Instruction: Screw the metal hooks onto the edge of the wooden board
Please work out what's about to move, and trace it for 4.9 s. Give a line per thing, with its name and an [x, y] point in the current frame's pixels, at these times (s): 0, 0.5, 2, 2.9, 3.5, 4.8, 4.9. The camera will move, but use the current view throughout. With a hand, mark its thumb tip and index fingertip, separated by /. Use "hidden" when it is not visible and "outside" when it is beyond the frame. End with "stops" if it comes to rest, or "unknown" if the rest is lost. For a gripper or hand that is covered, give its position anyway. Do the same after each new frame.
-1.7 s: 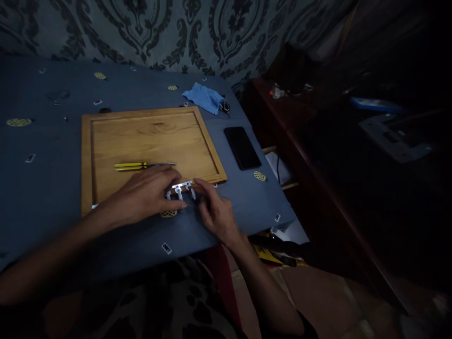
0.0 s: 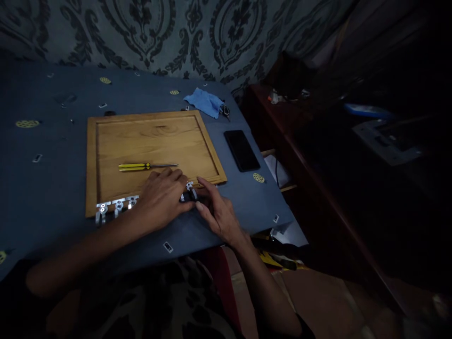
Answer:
left hand: [191, 201]/[185, 187] [193, 199]/[186, 186] [193, 195]/[185, 187] [140, 156]/[136, 158] [137, 157]/[133, 158] [190, 207]/[185, 189] [190, 207]/[184, 189]
right hand: [195, 203]/[195, 177] [193, 205]/[193, 179] [199, 197]/[193, 179] [193, 203]/[192, 180] [194, 202]/[191, 182] [193, 201]/[189, 183] [193, 201]/[188, 187]

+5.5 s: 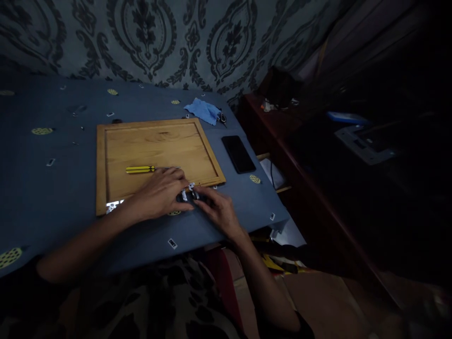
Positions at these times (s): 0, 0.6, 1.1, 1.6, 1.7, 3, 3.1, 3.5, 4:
left hand: [191, 208]/[187, 191] [190, 205]/[185, 190] [114, 143]/[110, 147] [83, 140]/[84, 142] [83, 140]/[83, 142] [82, 147]/[74, 140] [86, 148]/[79, 141] [83, 149]/[91, 145] [84, 149]/[92, 149]

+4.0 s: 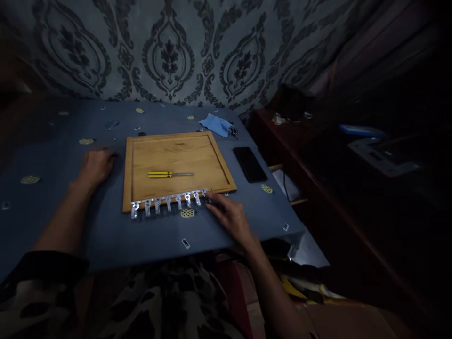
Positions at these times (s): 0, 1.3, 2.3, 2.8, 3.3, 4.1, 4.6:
left hand: [115, 156]/[120, 156] [112, 152]/[114, 150] [174, 171]/[171, 168] [174, 178]/[173, 178] [176, 178]/[176, 180] [198, 183]/[198, 181] [202, 187]/[205, 185]

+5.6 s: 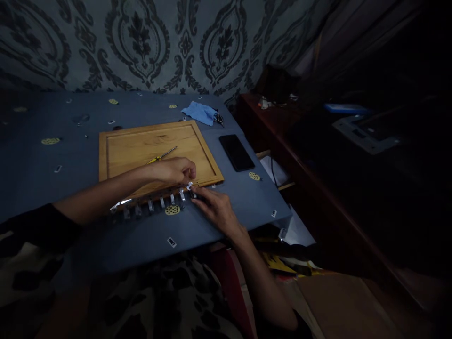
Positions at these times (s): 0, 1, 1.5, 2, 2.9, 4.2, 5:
left hand: [188, 183]/[192, 180] [156, 157]/[156, 158] [149, 165]/[145, 164] [180, 194]/[180, 176] [192, 201]/[191, 177] [193, 196]/[189, 177] [194, 196]/[189, 174]
right hand: [192, 200]/[186, 189] [193, 199]/[187, 188] [193, 200]/[188, 188] [193, 200]/[187, 189] [193, 200]/[187, 189] [198, 191]/[196, 167] [204, 195]/[185, 187]

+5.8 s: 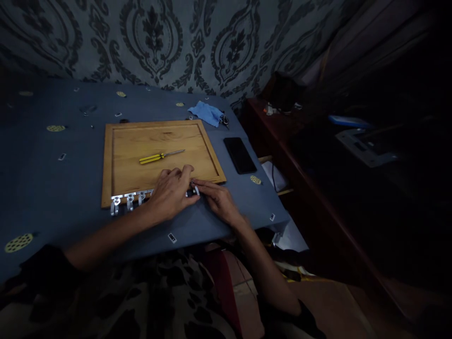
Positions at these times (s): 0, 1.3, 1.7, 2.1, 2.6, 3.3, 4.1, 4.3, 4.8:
yellow-handled screwdriver: [160, 155] [160, 155] [160, 156] [155, 145] [199, 156] [197, 159] [197, 158] [199, 158] [202, 160]
metal hook rail: [150, 195] [153, 192] [153, 192] [153, 192] [163, 191] stops
left hand: [196, 194]/[193, 173] [150, 161]/[146, 161] [149, 161]/[145, 160] [156, 136]/[146, 132] [201, 141]/[197, 139] [199, 148]/[196, 147] [205, 157]/[206, 146] [205, 159]/[204, 139] [204, 159]/[210, 147]

